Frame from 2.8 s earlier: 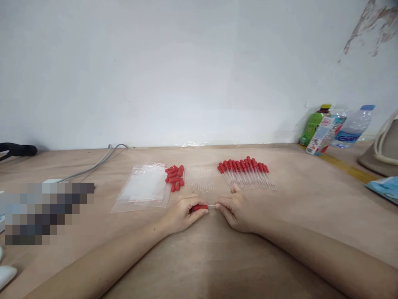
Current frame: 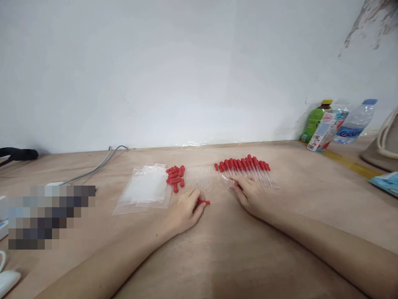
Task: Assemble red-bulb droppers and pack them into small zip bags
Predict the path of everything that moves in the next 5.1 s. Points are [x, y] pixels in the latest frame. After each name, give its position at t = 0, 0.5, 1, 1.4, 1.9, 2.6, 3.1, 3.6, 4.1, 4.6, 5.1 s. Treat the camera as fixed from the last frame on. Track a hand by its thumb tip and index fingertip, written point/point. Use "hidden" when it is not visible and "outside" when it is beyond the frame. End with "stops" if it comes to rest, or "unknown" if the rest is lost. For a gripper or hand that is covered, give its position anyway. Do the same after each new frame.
red rubber bulb: [203, 202] [204, 199] [206, 203] [206, 206] [217, 189] [220, 166] hidden hidden hidden hidden hidden
clear glass dropper tube: [231, 180] [221, 199] [220, 204] [219, 206] [230, 195] hidden hidden hidden hidden hidden hidden
red rubber bulb: [182, 183] [182, 183] [182, 183] [182, 183] [182, 183] [182, 183] [179, 182] [177, 182] [203, 204] [203, 197] [204, 203]
clear glass dropper tube: hidden hidden hidden hidden hidden hidden hidden [209, 177] [229, 183] [219, 198] [220, 203]
left hand: [203, 200]/[203, 201] [208, 200]/[209, 199] [210, 205]/[211, 205] [213, 209]/[213, 208] [206, 205]/[207, 192] [207, 208]/[213, 201] [194, 190]/[194, 189] [184, 181]/[178, 181] [206, 204]/[208, 200] [205, 198]/[207, 199] [208, 204]/[210, 205]
right hand: [233, 186]/[229, 180] [230, 205]/[223, 202] [228, 206]/[221, 208] [224, 206]/[219, 209] [230, 195]/[226, 196] [220, 169]/[224, 173] [211, 174]/[215, 178] [210, 174]/[212, 177] [233, 186]/[229, 182] [226, 205]/[221, 201] [228, 204]/[222, 207]

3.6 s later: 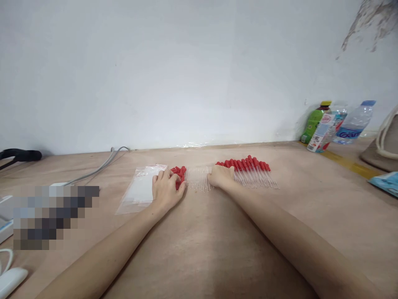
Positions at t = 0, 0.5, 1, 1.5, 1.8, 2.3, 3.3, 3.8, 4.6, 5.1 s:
red rubber bulb: [178, 182] [204, 203] [204, 196] [206, 202] [207, 207] [205, 206] [241, 160] hidden hidden hidden
clear glass dropper tube: [210, 177] [230, 183] [220, 197] [221, 202] [221, 206] [218, 206] [248, 171] hidden hidden hidden
red rubber bulb: hidden hidden hidden hidden hidden hidden hidden hidden [170, 180] [185, 188]
clear glass dropper tube: hidden hidden hidden hidden hidden hidden hidden [214, 178] [228, 189] [230, 189]
left hand: [185, 181]/[180, 182] [207, 204]/[210, 200] [206, 198]/[208, 198] [209, 204]/[211, 205] [212, 210]/[214, 209] [211, 210]/[213, 209] [209, 210]/[215, 200] [210, 210]/[215, 201] [176, 178]/[173, 180] [178, 178]/[176, 181]
right hand: [211, 174]/[213, 177] [234, 186]/[230, 182] [227, 204]/[222, 201] [229, 203]/[222, 206] [230, 204]/[224, 207] [223, 204]/[226, 211] [245, 162]/[253, 169] [215, 173]/[219, 176] [232, 192]/[237, 196] [236, 192]/[236, 192]

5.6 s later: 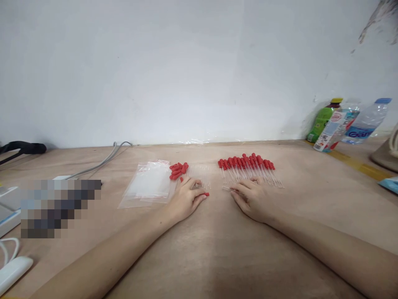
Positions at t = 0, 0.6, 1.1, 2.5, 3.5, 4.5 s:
red rubber bulb: [204, 194] [207, 188] [206, 187] [206, 195] [203, 192] [213, 183]
clear glass dropper tube: [231, 189] [222, 189] [221, 189] [221, 195] [218, 192] [227, 187]
left hand: [206, 195]/[208, 194] [208, 190]/[212, 188] [209, 192]/[211, 190] [212, 197]/[212, 196] [209, 194]/[209, 192] [206, 195]/[205, 178]
right hand: [235, 191]/[230, 191] [226, 192]/[222, 189] [227, 192]/[226, 192] [226, 195]/[221, 196] [226, 192]/[223, 195] [230, 185]/[236, 192]

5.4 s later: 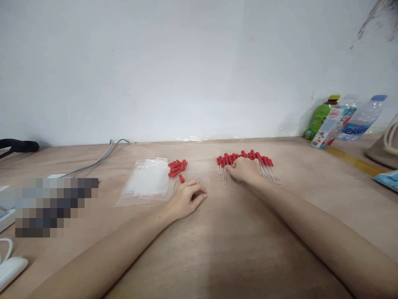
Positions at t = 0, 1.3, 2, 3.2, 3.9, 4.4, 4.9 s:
red rubber bulb: [182, 179] [202, 193] [204, 188] [205, 193] [205, 196] [207, 192] [245, 157]
clear glass dropper tube: hidden [225, 176] [220, 189] [220, 193] [218, 196] [220, 194] [250, 168]
left hand: [205, 195]/[206, 196] [202, 194]/[208, 190] [205, 190]/[207, 189] [211, 197]/[210, 195] [210, 200]/[211, 198] [209, 196]/[208, 184] [209, 200]/[209, 198]
right hand: [228, 165]/[235, 173] [227, 178]/[227, 179] [226, 193]/[220, 192] [226, 195]/[219, 190] [223, 195]/[220, 199] [224, 195]/[226, 198] [246, 163]/[248, 169]

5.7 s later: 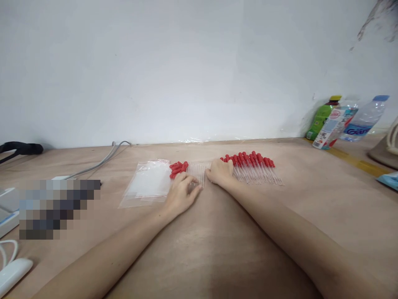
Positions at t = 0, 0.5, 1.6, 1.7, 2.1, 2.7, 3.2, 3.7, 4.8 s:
red rubber bulb: hidden [178, 169] [201, 191] [201, 191] [204, 187] [204, 189] [206, 194] [205, 195] [215, 161]
clear glass dropper tube: [207, 175] [211, 176] [223, 184] [222, 185] [220, 189] [218, 191] [218, 193] [216, 195] [217, 173]
left hand: [199, 186]/[198, 183] [186, 170]/[180, 169] [208, 194]/[205, 189] [206, 191]/[203, 192] [205, 190]/[205, 189] [208, 190]/[209, 190] [210, 196]/[211, 196] [211, 198]/[211, 197] [204, 196]/[206, 196]
right hand: [209, 167]/[213, 171] [212, 174]/[216, 176] [229, 188]/[223, 185] [228, 189]/[222, 187] [226, 193]/[221, 190] [222, 196]/[217, 194] [224, 193]/[218, 193] [220, 194]/[218, 198] [216, 166]/[218, 168]

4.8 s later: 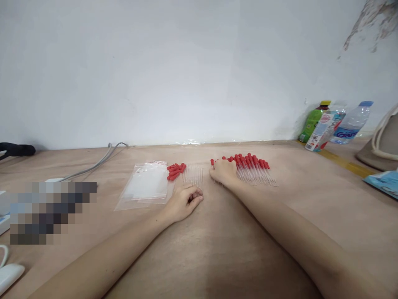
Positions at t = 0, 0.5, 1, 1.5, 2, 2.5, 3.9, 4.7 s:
red rubber bulb: hidden hidden hidden [174, 166] [173, 163] [197, 190] [202, 198] [199, 198]
clear glass dropper tube: hidden [204, 177] [202, 177] [224, 184] [224, 185] [222, 185] [215, 196] [211, 196]
left hand: [202, 197]/[203, 198] [201, 197]/[203, 197] [201, 197]/[202, 198] [180, 167]/[178, 165] [177, 161]/[175, 163] [201, 192]/[194, 193] [205, 199]/[207, 201] [206, 200]/[206, 200]
right hand: [213, 168]/[216, 170] [207, 169]/[212, 172] [203, 174]/[205, 176] [226, 185]/[228, 187] [225, 186]/[225, 185] [227, 186]/[222, 186] [220, 195]/[212, 197] [214, 195]/[213, 199]

